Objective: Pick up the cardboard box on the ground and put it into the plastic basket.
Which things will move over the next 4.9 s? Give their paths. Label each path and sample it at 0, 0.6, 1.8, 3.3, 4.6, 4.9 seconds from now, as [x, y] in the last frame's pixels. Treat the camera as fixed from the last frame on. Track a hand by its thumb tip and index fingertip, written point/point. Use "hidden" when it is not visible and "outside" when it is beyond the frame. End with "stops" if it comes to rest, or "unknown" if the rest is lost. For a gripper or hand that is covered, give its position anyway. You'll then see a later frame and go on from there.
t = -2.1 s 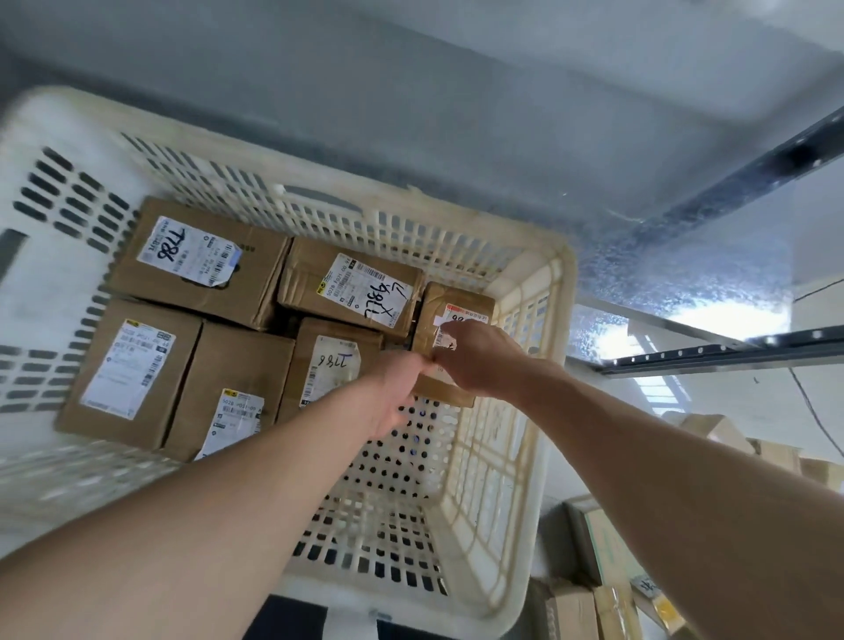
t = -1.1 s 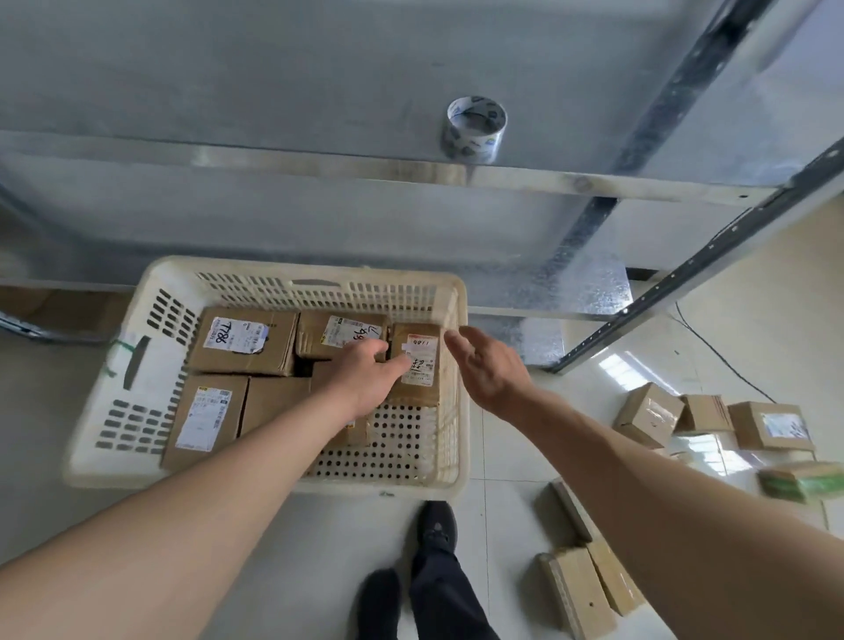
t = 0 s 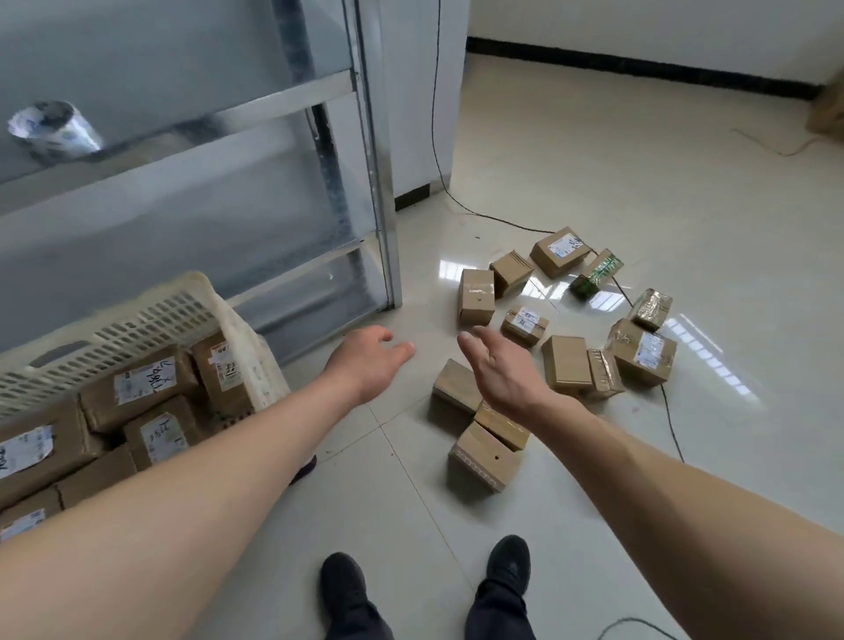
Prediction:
cardboard box with large QR-code label: [476, 297] [476, 297] [476, 297] [471, 308] [475, 271] [470, 248]
left hand: [412, 338]/[391, 329] [599, 312]/[564, 302] [485, 225]/[471, 234] [452, 282]/[457, 297] [452, 230]/[469, 244] [442, 200]/[462, 217]
right hand: [459, 330]/[472, 327] [659, 322]/[644, 328] [524, 227]/[529, 238] [499, 284]/[491, 298] [496, 229]/[483, 250] [497, 196]/[478, 220]

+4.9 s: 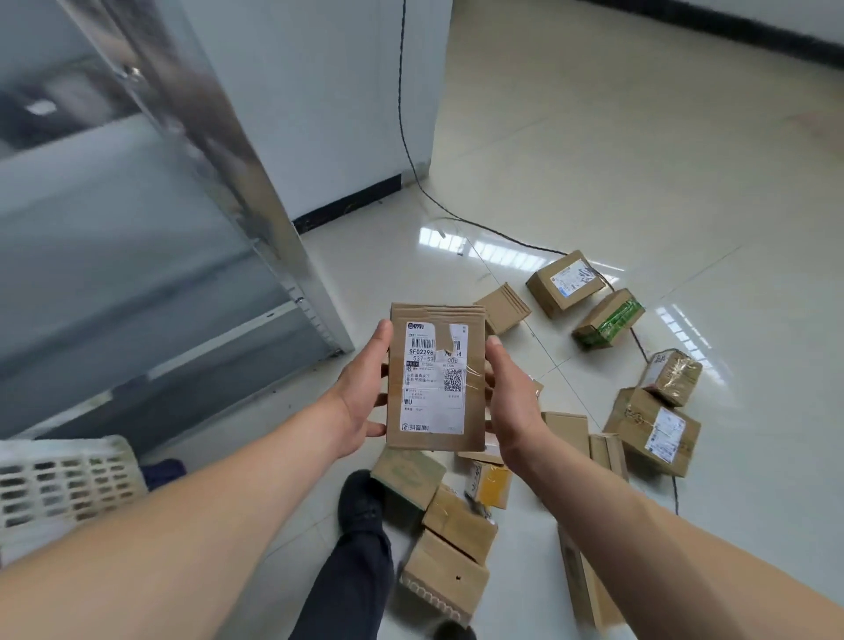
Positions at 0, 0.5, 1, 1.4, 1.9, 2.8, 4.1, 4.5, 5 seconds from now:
cardboard box with large QR-code label: [437, 377] [367, 618] outside outside outside outside outside outside outside
left hand: [385, 318]/[423, 343] [214, 600]/[308, 585] outside outside outside outside outside/[13, 638] outside unknown
right hand: [489, 331]/[452, 347] [454, 530]/[401, 565] outside outside outside outside outside/[48, 636] outside unknown

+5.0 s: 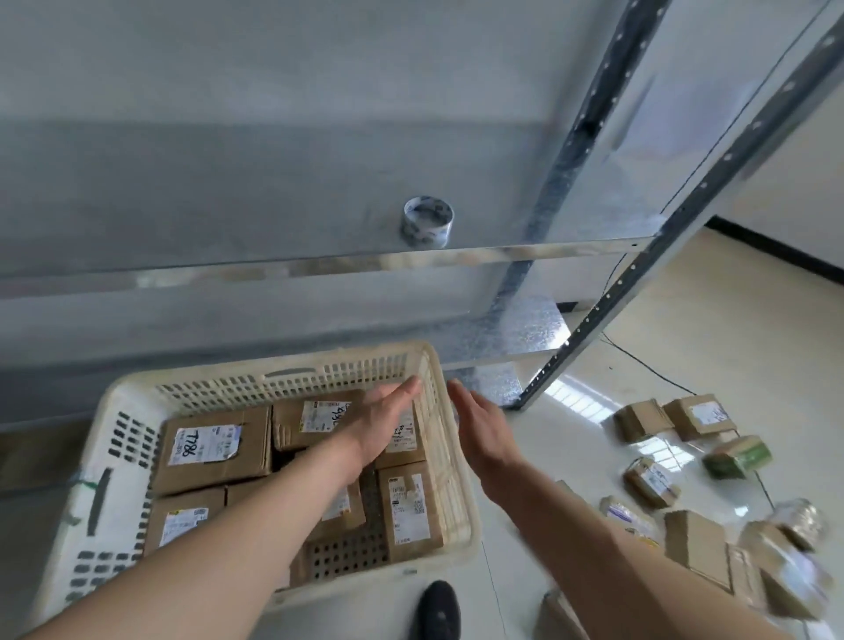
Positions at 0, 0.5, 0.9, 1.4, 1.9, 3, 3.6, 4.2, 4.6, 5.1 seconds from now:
left hand: [428, 365]/[427, 381] [653, 421]/[627, 425] outside outside outside outside outside outside outside outside
right hand: [447, 375]/[426, 390] [692, 431]/[650, 426] outside outside outside outside outside outside outside outside

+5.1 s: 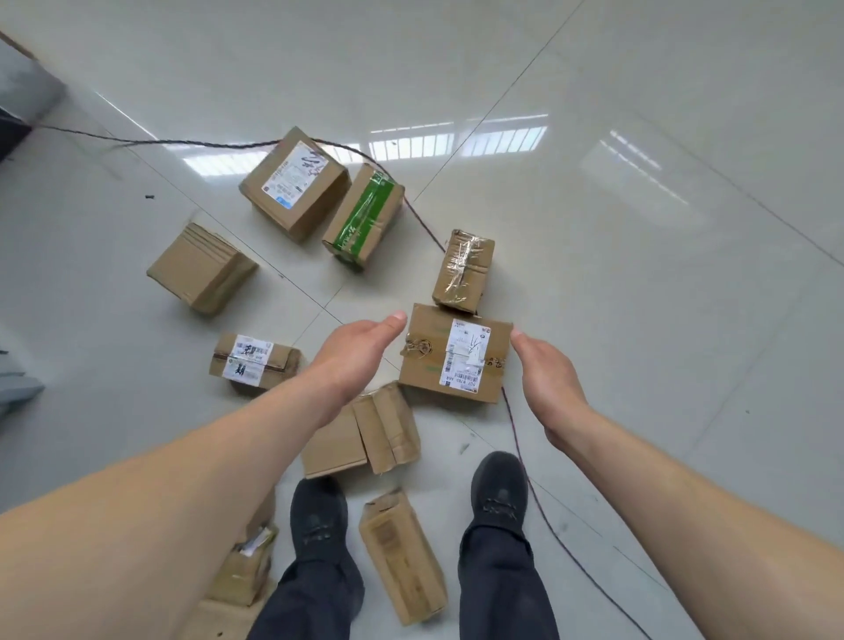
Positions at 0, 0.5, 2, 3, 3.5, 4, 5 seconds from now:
left hand: [400, 307]/[389, 322] [440, 327]/[433, 344] unknown
right hand: [516, 329]/[508, 345] [483, 350]/[484, 356] unknown

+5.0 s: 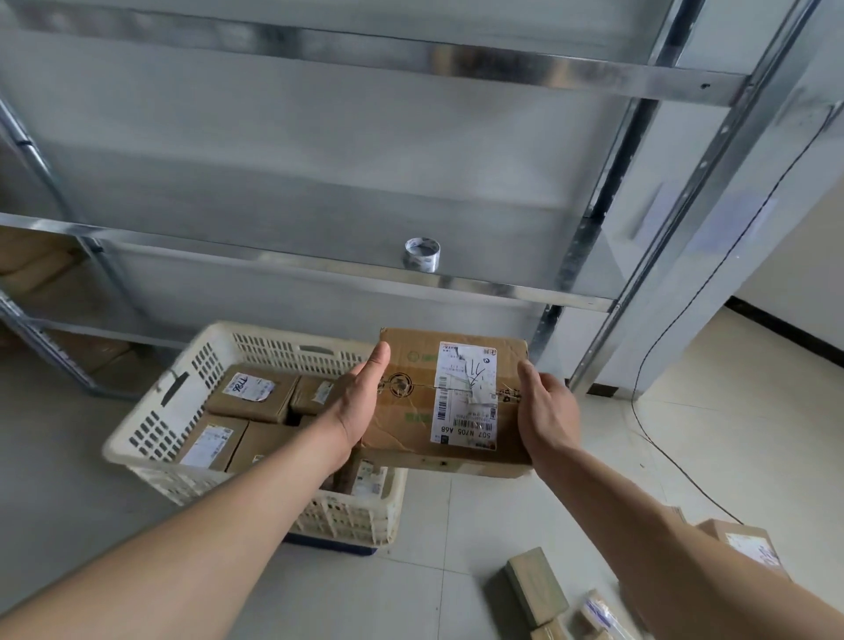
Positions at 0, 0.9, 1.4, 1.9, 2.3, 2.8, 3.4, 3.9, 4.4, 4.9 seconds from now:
wide taped cardboard box with green print and white label: [448, 400] [321, 313] [275, 301] [234, 330] [239, 357] [234, 362] [238, 369] stops
left hand: [387, 334]/[397, 349] [265, 264]/[281, 294] [230, 262]/[251, 292] [212, 303]/[221, 325] [229, 343]/[221, 351] [232, 366]/[227, 355] [232, 353]/[227, 350] [212, 289]/[215, 299] [201, 258]/[195, 281] [243, 287]/[248, 316]
right hand: [525, 357]/[512, 389] [379, 290]/[376, 311] [333, 284]/[332, 301] [272, 316]/[275, 341] [269, 345]/[270, 362] [252, 356]/[263, 365] [252, 347]/[280, 349] [239, 290]/[265, 302] [236, 261]/[266, 284] [299, 320]/[320, 339]

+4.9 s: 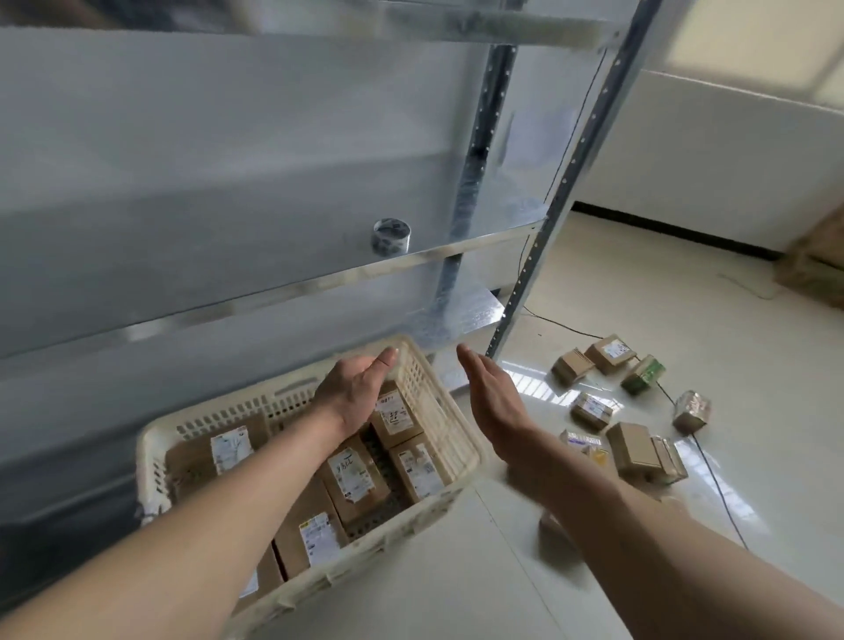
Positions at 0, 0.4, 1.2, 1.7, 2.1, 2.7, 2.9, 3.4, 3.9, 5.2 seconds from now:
left hand: [396, 342]/[386, 372] [582, 349]/[558, 380] outside outside outside outside outside outside/[818, 408] [759, 472]/[738, 481] [679, 480]/[666, 491]
right hand: [461, 345]/[453, 356] [644, 368]/[619, 383] outside outside outside outside outside outside [784, 508]/[767, 518] [721, 516]/[709, 528]

